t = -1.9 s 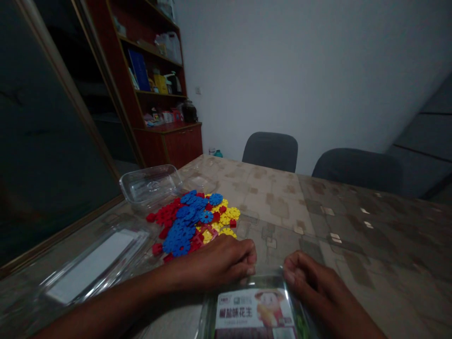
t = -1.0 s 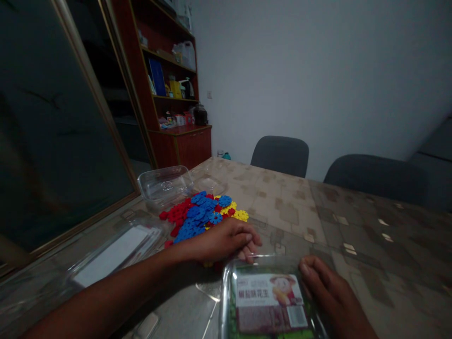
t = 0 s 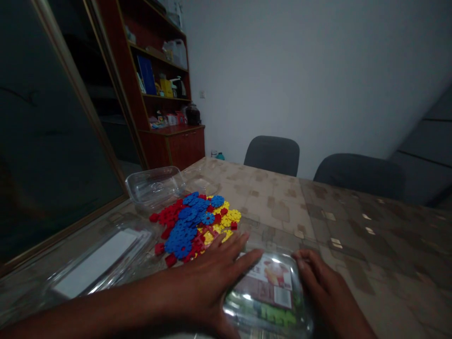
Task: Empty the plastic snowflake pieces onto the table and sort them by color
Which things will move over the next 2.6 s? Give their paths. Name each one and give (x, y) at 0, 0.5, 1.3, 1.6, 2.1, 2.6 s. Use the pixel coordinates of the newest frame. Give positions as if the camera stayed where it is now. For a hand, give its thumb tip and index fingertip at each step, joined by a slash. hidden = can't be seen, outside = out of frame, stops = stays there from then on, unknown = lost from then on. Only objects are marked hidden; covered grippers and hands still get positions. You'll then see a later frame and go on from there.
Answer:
clear lid with printed label: (267, 287) (259, 290) (257, 291) (258, 290) (261, 296) (264, 287)
clear plastic snack tub: (267, 305) (260, 308) (258, 309) (260, 308) (262, 313) (266, 306)
bunch of lime green pieces: (263, 313) (255, 321) (256, 322) (258, 323) (270, 329) (263, 321)
left hand: outside/(257, 249) (236, 287)/(249, 241) (241, 277)/(236, 253) (245, 263)/(238, 254) (248, 259)/(237, 260) (238, 253)/(241, 244)
right hand: (295, 260)/(291, 267) (294, 266)/(297, 283) (289, 265)/(294, 281) (287, 261)/(290, 276) (287, 261)/(288, 273) (294, 260)/(301, 283)

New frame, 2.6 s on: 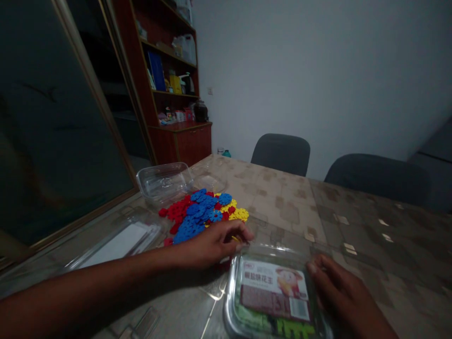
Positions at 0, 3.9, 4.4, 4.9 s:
clear lid with printed label: (274, 290) (111, 246) (124, 248) (133, 251)
left hand: (248, 253)/(250, 244) (126, 277)/(151, 254) (129, 253)/(144, 231) (161, 228)/(174, 221)

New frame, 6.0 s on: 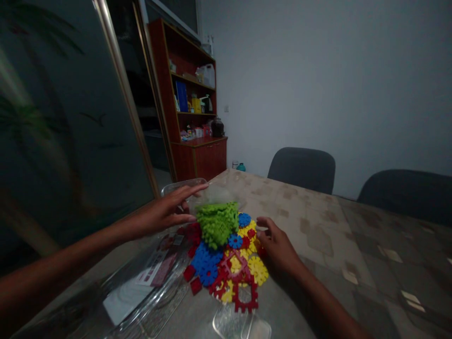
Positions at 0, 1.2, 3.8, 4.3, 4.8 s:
clear plastic snack tub: (220, 207) (232, 182) (239, 184) stops
bunch of lime green pieces: (218, 223) (218, 242) stops
left hand: (194, 215)/(206, 187) (223, 179)/(221, 175) outside/(344, 305) outside/(306, 334) outside/(305, 330)
right hand: (258, 232)/(254, 223) (261, 244)/(256, 232) outside unknown

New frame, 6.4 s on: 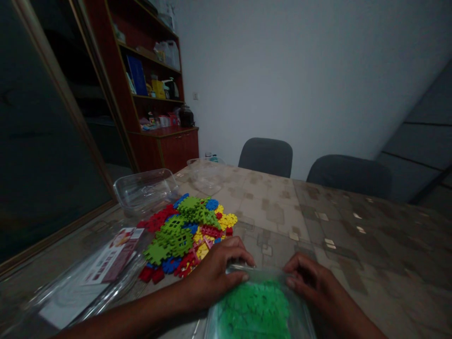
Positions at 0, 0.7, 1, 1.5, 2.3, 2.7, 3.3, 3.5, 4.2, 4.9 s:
plain clear plastic lid: (258, 303) (255, 314) (256, 312) (256, 313) (252, 302) (259, 307) (270, 306) (270, 304) (278, 301) (82, 262)
translucent plastic food tub: (257, 317) (254, 325) (255, 323) (256, 323) (251, 314) (257, 320) (262, 318) (263, 315) (260, 308) (264, 288)
bunch of green snowflake pieces: (254, 311) (248, 318) (250, 316) (252, 317) (246, 310) (253, 317) (258, 314) (260, 312) (260, 304) (263, 290)
left hand: (249, 279)/(255, 273) (239, 287)/(249, 284) (244, 285)/(251, 283) (242, 283)/(245, 284) (246, 269)/(243, 270) (260, 268)/(250, 271) (248, 273)/(250, 265) (239, 263)/(243, 262) (229, 265)/(238, 264) (8, 290)/(41, 261)
right hand: (285, 277)/(289, 282) (286, 294)/(297, 295) (288, 291)/(299, 293) (287, 293)/(296, 294) (283, 284)/(283, 285) (279, 274)/(277, 281) (299, 263)/(315, 286) (297, 264)/(313, 289) (297, 260)/(291, 290) unknown

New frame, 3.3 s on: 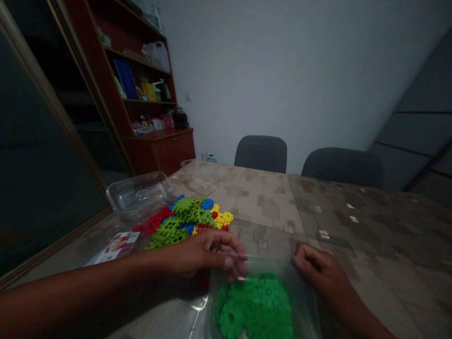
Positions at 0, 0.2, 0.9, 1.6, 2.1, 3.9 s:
plain clear plastic lid: (263, 297) (262, 295) (261, 291) (36, 277) (49, 294) (85, 268)
translucent plastic food tub: (257, 309) (258, 306) (256, 300) (260, 281) (263, 272) (203, 191)
bunch of green snowflake pieces: (254, 306) (257, 304) (258, 296) (263, 282) (266, 275) (203, 205)
left hand: (240, 266)/(243, 260) (232, 258)/(237, 257) (219, 260)/(229, 259) (4, 300)/(35, 269) outside/(70, 300) (32, 285)/(51, 271)
right hand: (291, 254)/(307, 275) (288, 255)/(305, 277) (289, 251)/(285, 280) unknown

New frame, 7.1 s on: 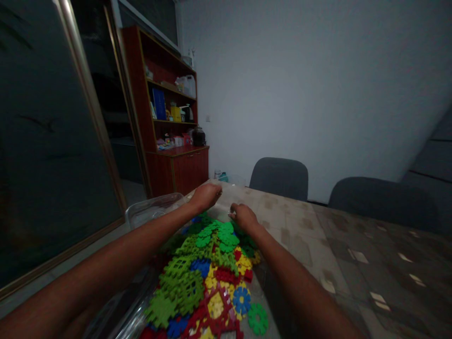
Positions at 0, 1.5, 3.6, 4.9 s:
clear plastic snack tub: (225, 202) (367, 275) hidden hidden
empty clear plastic tub: (154, 213) (154, 213) (158, 215) (146, 193)
left hand: (222, 197)/(221, 191) (350, 279)/(360, 279) (181, 203)/(186, 199) (139, 191)/(138, 185)
right hand: (229, 216)/(231, 205) (412, 298)/(399, 293) (333, 329)/outside (142, 254)/(150, 242)

